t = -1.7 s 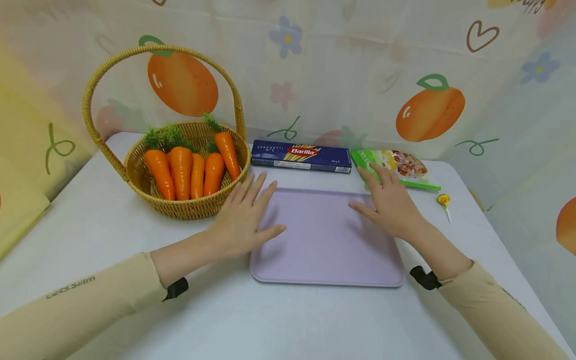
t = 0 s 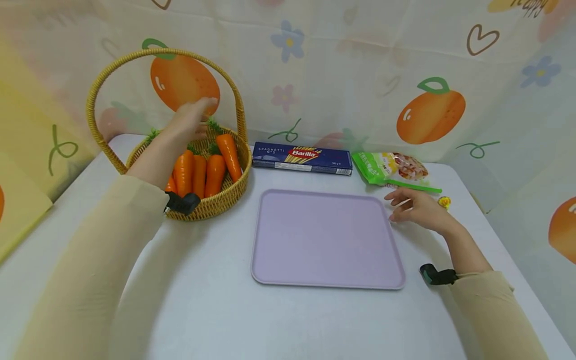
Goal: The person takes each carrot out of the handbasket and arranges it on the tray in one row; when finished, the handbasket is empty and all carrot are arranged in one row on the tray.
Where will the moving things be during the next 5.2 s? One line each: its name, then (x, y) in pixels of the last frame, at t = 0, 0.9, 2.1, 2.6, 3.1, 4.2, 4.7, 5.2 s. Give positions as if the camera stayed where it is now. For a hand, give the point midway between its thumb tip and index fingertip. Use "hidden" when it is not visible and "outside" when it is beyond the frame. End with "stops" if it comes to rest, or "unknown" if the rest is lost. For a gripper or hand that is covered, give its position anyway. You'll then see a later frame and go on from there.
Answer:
orange carrot with green top: (229, 156) (229, 156) (229, 156) hidden hidden (231, 157) (230, 153) (226, 144)
left hand: (206, 100) (194, 102) unknown

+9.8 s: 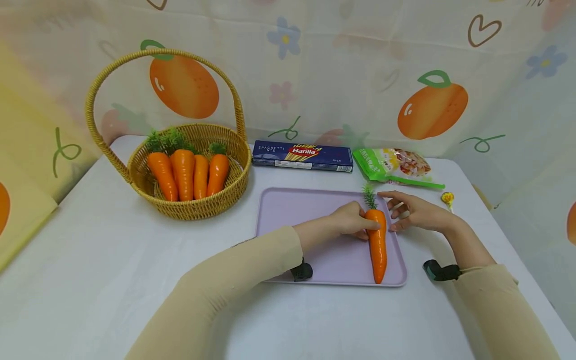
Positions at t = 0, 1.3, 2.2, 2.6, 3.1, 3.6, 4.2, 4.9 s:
left hand: (367, 226) (349, 192) (304, 142) (282, 131) (258, 118) (229, 109) (217, 118) unknown

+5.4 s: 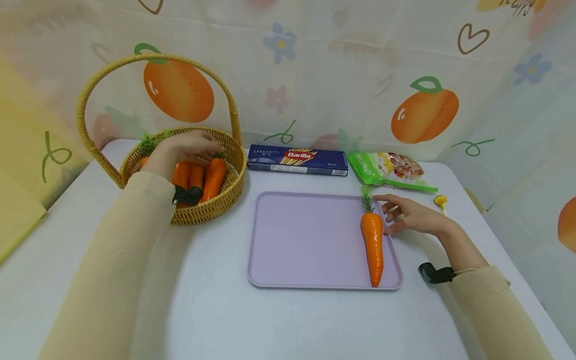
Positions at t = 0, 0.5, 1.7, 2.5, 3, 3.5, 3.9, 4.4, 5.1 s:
orange carrot with green top: (214, 178) (219, 180) (218, 180) (220, 175) (226, 154) (238, 152) (262, 166) (288, 192) (312, 221)

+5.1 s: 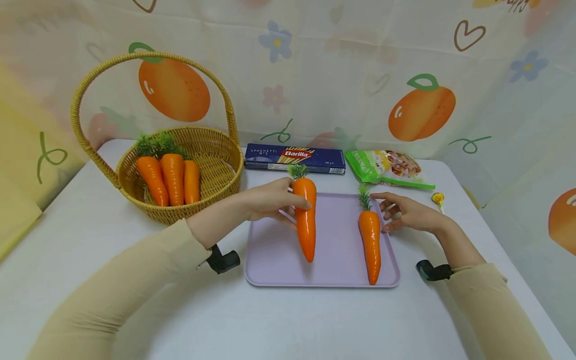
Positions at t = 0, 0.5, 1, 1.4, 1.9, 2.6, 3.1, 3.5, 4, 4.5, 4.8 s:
orange carrot with green top: (306, 218) (321, 234) (335, 241) (339, 243) (348, 245) (352, 245) stops
left hand: (301, 200) (316, 215) (329, 223) (334, 226) (345, 231) (347, 230) (343, 229) (342, 231) (340, 228) (335, 212) (327, 201)

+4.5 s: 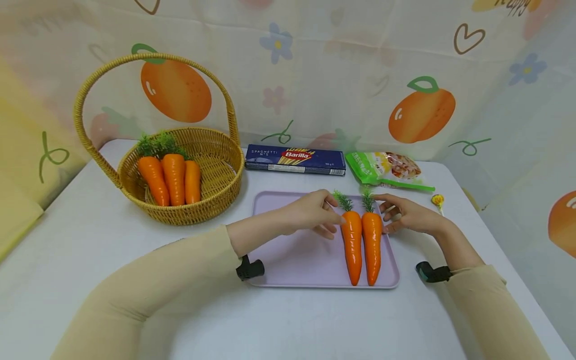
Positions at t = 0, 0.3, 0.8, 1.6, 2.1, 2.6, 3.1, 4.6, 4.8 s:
left hand: (335, 213) (327, 202) (309, 177) (256, 142) (231, 126) (202, 116) (173, 117) (172, 147) (174, 152)

